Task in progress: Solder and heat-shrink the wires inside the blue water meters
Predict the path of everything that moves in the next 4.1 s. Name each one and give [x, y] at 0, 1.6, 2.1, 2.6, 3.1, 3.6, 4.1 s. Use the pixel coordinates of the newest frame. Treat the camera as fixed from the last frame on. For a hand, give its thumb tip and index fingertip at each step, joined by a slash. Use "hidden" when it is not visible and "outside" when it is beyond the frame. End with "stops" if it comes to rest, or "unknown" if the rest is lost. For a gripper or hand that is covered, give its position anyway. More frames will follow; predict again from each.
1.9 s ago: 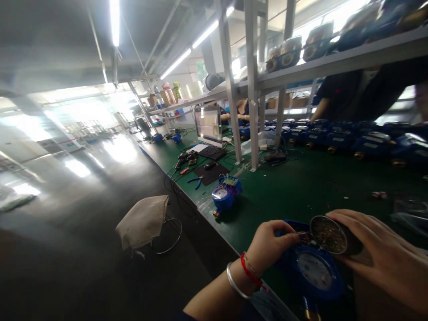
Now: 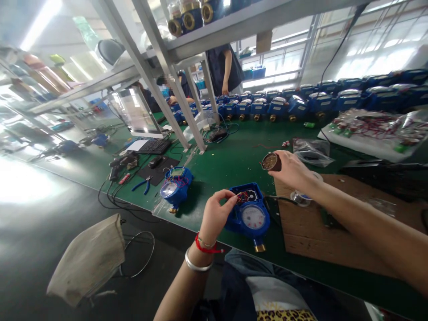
round metal tin of flux: [271, 162] [265, 174] stops
black soldering iron: hidden hidden hidden outside [409, 205] [423, 205] hidden
left hand: [235, 198]/[236, 201] [244, 199]/[244, 201] [243, 202]/[245, 205] [245, 198]/[243, 199] [246, 199]/[243, 200] [244, 199]/[244, 200] [246, 199]/[247, 200]

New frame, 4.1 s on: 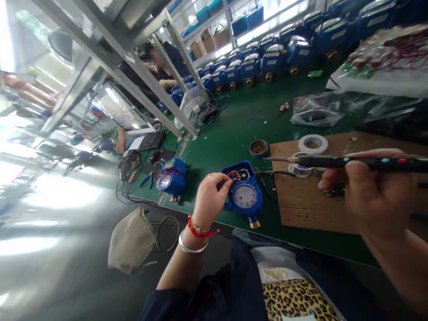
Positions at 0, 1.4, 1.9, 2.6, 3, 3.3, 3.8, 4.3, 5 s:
black soldering iron: hidden [271, 163] [276, 163] [300, 173] [298, 175] [301, 174] [303, 174] stops

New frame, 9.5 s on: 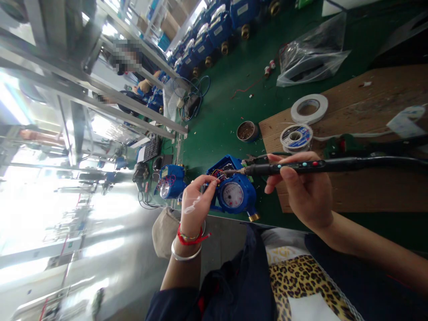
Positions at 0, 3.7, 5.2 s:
blue battery pack with wires: hidden [210, 207] [200, 199]
left hand: [215, 181]/[219, 182] [217, 215]/[208, 197] [190, 200]/[201, 199]

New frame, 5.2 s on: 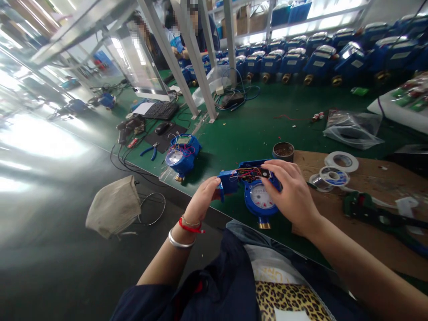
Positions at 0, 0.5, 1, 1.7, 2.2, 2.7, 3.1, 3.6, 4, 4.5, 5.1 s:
blue water meter with open housing: [259, 189] [258, 188] [248, 188] [241, 169] [245, 167] stops
blue battery pack with wires: [227, 183] [226, 192] [228, 195] [231, 199] [231, 198] [230, 198] [231, 197] [231, 198] [231, 198] [230, 198] [227, 199]
left hand: [219, 179]/[225, 184] [226, 191]/[223, 177] [228, 187]/[231, 187] [228, 188]/[230, 189] [229, 188]/[227, 187] [229, 187]/[225, 185] [230, 188]/[226, 185] [228, 188]/[225, 185] [226, 190]/[225, 186] [221, 193]/[223, 188] [217, 196]/[220, 192]
right hand: [264, 180]/[262, 167] [269, 187]/[269, 173] unknown

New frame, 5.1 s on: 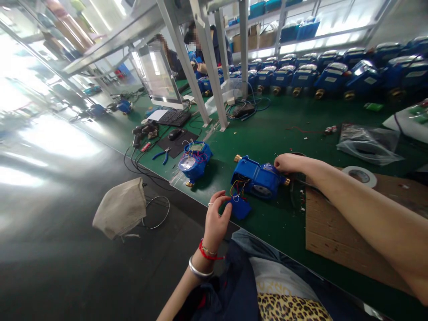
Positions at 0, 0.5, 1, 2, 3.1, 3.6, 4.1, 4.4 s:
green lighter: hidden [291, 178] [272, 214] [269, 212] [261, 212] [257, 208] [260, 211] [263, 209]
left hand: [229, 204]/[232, 201] [221, 199]/[223, 194] [218, 198]/[221, 193] [215, 198]/[219, 194] stops
right hand: [277, 171]/[281, 174] [291, 177]/[286, 169] [275, 215]/[265, 212] [273, 202]/[259, 214] [263, 205]/[253, 208] [257, 196]/[250, 209] [263, 197]/[254, 216] [266, 196]/[262, 217]

